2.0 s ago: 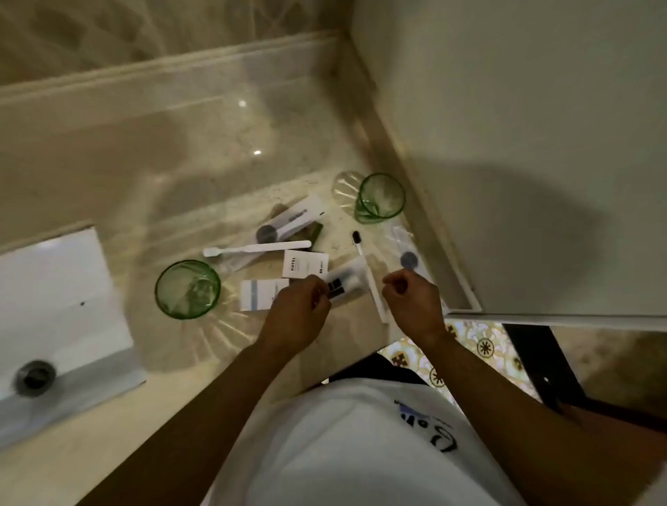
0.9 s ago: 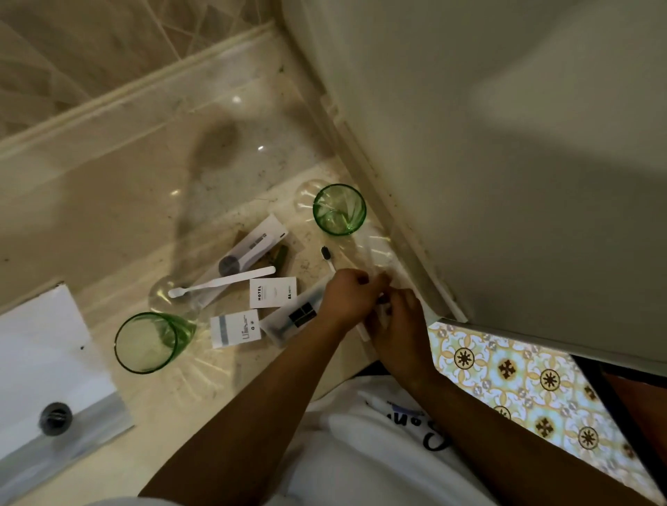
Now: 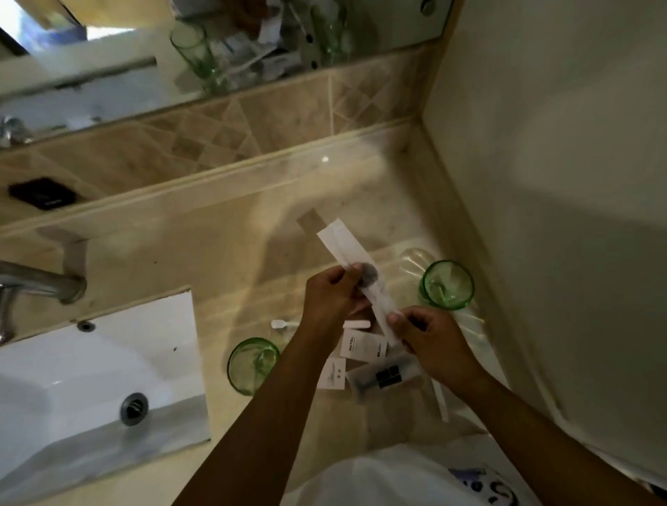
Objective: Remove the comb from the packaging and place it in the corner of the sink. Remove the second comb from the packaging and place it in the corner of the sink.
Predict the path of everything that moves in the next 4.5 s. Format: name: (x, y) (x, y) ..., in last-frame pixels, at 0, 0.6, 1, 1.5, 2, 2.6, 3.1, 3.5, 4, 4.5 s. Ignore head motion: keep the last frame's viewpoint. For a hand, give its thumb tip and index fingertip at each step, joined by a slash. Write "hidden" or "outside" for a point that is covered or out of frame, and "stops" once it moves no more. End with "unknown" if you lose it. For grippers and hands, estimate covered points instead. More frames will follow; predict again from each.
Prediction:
comb in translucent white sleeve with round grey logo: (368, 280) (403, 196) (410, 195) stops
comb in translucent white sleeve with round grey logo: (338, 307) (338, 307) (338, 307) (338, 307) (338, 307) (338, 307) (332, 310) (331, 319) (327, 298) (323, 272)
left hand: (358, 268)/(368, 274) (397, 184)/(398, 193) (397, 187)/(397, 196) (393, 203)/(402, 186) (402, 204)/(406, 181) (353, 254)/(356, 250) (340, 338)/(341, 320) (333, 345)/(332, 330) (332, 298)/(344, 308) (330, 267)/(342, 259)
right hand: (389, 314)/(391, 333) (426, 231)/(428, 241) (430, 225)/(428, 235) (398, 225)/(402, 217) (401, 228)/(407, 215) (386, 255)/(376, 251) (362, 312)/(355, 275) (374, 317)/(373, 307) (363, 324)/(360, 319) (355, 290)/(356, 279)

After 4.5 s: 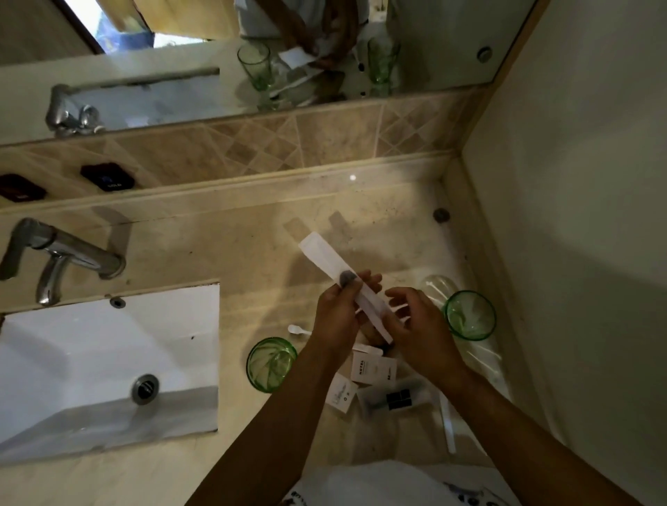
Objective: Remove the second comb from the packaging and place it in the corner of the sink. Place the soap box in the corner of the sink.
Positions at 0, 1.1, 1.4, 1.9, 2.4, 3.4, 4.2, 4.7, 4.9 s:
comb in translucent white sleeve with round grey logo: (351, 284) (414, 231) (414, 229) (412, 229) (411, 231) (415, 222) stops
brown soap packet with green edge: (373, 334) (373, 334) (373, 334) (373, 334) (373, 334) (373, 334) (373, 334) (382, 324) (382, 317)
left hand: (359, 280)/(370, 274) (416, 233)/(410, 236) (410, 233)/(409, 217) (412, 241)/(419, 213) (410, 244)/(417, 212) (353, 361)/(360, 360) (356, 342)/(358, 329) (367, 311)/(365, 305) (362, 304)/(367, 295)
right hand: (381, 305)/(383, 295) (432, 247)/(432, 253) (433, 243)/(431, 241) (412, 253)/(416, 249) (412, 255)/(418, 246) (400, 369)/(393, 351) (401, 361)/(402, 338) (393, 340)/(400, 321) (392, 326)/(399, 313)

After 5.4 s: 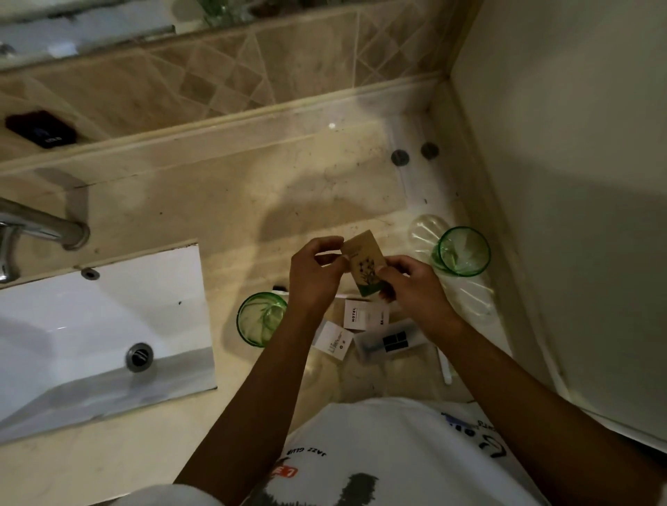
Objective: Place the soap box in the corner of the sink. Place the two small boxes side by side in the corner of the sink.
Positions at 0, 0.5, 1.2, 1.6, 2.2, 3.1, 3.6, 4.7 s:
brown soap packet with green edge: (365, 262) (366, 274) (362, 249) (366, 262) stops
small white box with black HOTEL lettering: (366, 315) (366, 315) (366, 315) (366, 315) (368, 295) (350, 157) (353, 145) (354, 141)
left hand: (345, 260)/(343, 241) (345, 274)/(341, 259) (341, 245)/(336, 239) (344, 271)/(340, 259) (352, 296)/(347, 281) (328, 154)/(330, 144) (334, 144)/(336, 133) (339, 310)/(348, 304)
right hand: (380, 266)/(377, 263) (385, 274)/(388, 263) (374, 253)/(380, 247) (385, 271)/(393, 251) (379, 297)/(381, 283) (368, 170)/(365, 164) (364, 159)/(366, 157) (352, 296)/(344, 291)

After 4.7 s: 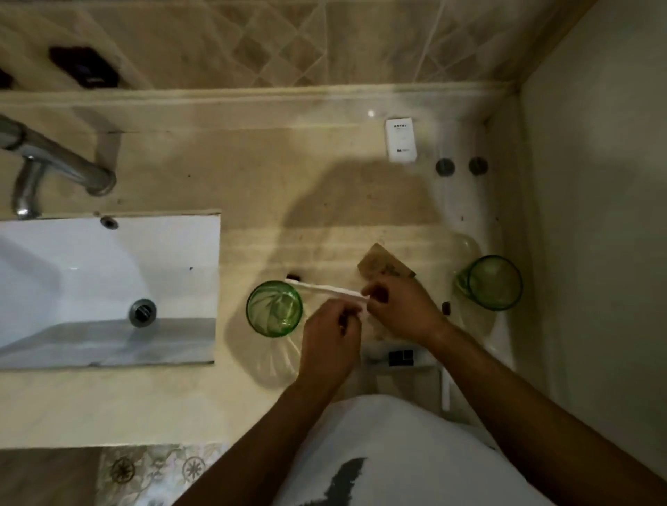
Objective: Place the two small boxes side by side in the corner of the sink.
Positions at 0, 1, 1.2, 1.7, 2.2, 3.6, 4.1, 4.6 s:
small white box with grey stripe: hidden (339, 338) (358, 327) (359, 296) (354, 218) (364, 149) (368, 142) (371, 137)
left hand: (352, 315)/(362, 311) (327, 362)/(327, 331) (336, 346)/(330, 314) (335, 300)/(329, 279) (344, 227)/(332, 194) (357, 162)/(351, 145) (363, 168)/(364, 152) (369, 162)/(370, 147)
right hand: (367, 303)/(360, 295) (355, 322)/(353, 322) (381, 321)/(376, 322) (368, 318)/(374, 279) (360, 239)/(369, 213) (369, 175)/(373, 157) (397, 163)/(400, 141) (395, 162)/(397, 143)

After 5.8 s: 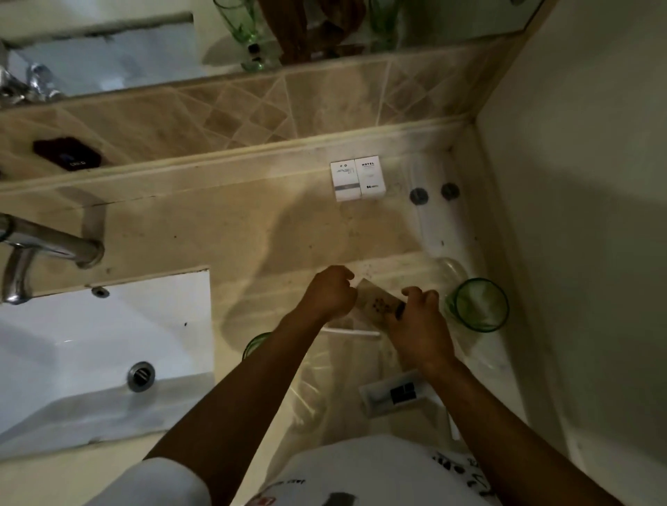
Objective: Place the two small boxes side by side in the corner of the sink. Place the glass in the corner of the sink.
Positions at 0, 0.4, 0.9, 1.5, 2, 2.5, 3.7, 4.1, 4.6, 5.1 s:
brown soap packet with green edge: (378, 303) (374, 272) (356, 179) (356, 166) stops
green drinking glass: (256, 346) (256, 346) (256, 346) (256, 346) (256, 346) (256, 346) (258, 263) (276, 208) (260, 185) (259, 182)
left hand: (350, 288)/(351, 276) (350, 275)/(347, 263) (333, 194)/(334, 178) (333, 183)/(333, 166) (298, 227)/(306, 221) (217, 356)/(224, 345) (235, 285)/(227, 269) (254, 227)/(246, 206) (245, 204)/(237, 184) (244, 198)/(238, 182)
right hand: (387, 314)/(406, 293) (377, 274)/(394, 262) (370, 182)/(373, 171) (367, 172)/(374, 164) (359, 247)/(359, 234) (331, 358)/(324, 342) (276, 284)/(279, 255) (291, 232)/(296, 207) (275, 206)/(279, 184) (276, 206)/(279, 183)

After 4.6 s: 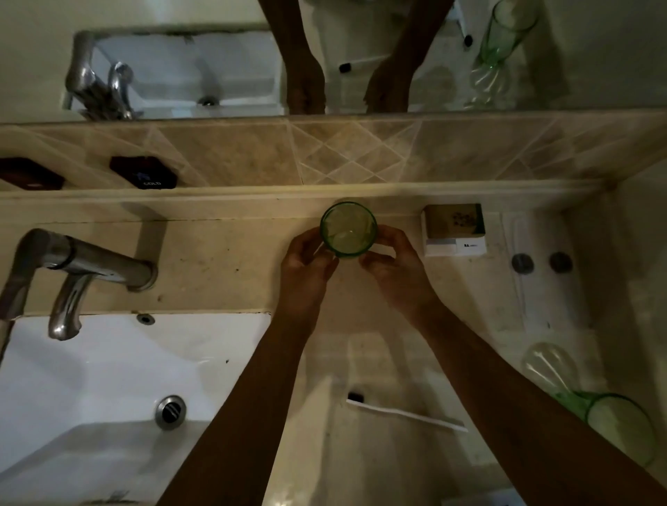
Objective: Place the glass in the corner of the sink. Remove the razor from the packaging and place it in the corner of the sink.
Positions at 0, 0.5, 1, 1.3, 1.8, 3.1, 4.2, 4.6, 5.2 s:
green drinking glass: (348, 231) (344, 225) (343, 222) stops
razor in translucent packet with black label: (482, 500) (482, 500) (482, 500) (482, 500) (482, 500) (426, 344) (397, 267) (395, 249) (398, 250)
left hand: (331, 252)/(326, 229) (328, 244)/(324, 224) (329, 255)/(319, 226) (331, 313)/(324, 290) (444, 472)/(457, 468) (407, 338)/(414, 327) (381, 309)/(383, 285) (383, 292)/(383, 258) (395, 325)/(400, 306)
right hand: (364, 258)/(370, 232) (360, 255)/(367, 229) (349, 262)/(367, 222) (386, 309)/(391, 284) outside/(533, 484) (430, 357)/(427, 352) (398, 301)/(403, 268) (393, 284)/(399, 250) (428, 335)/(424, 314)

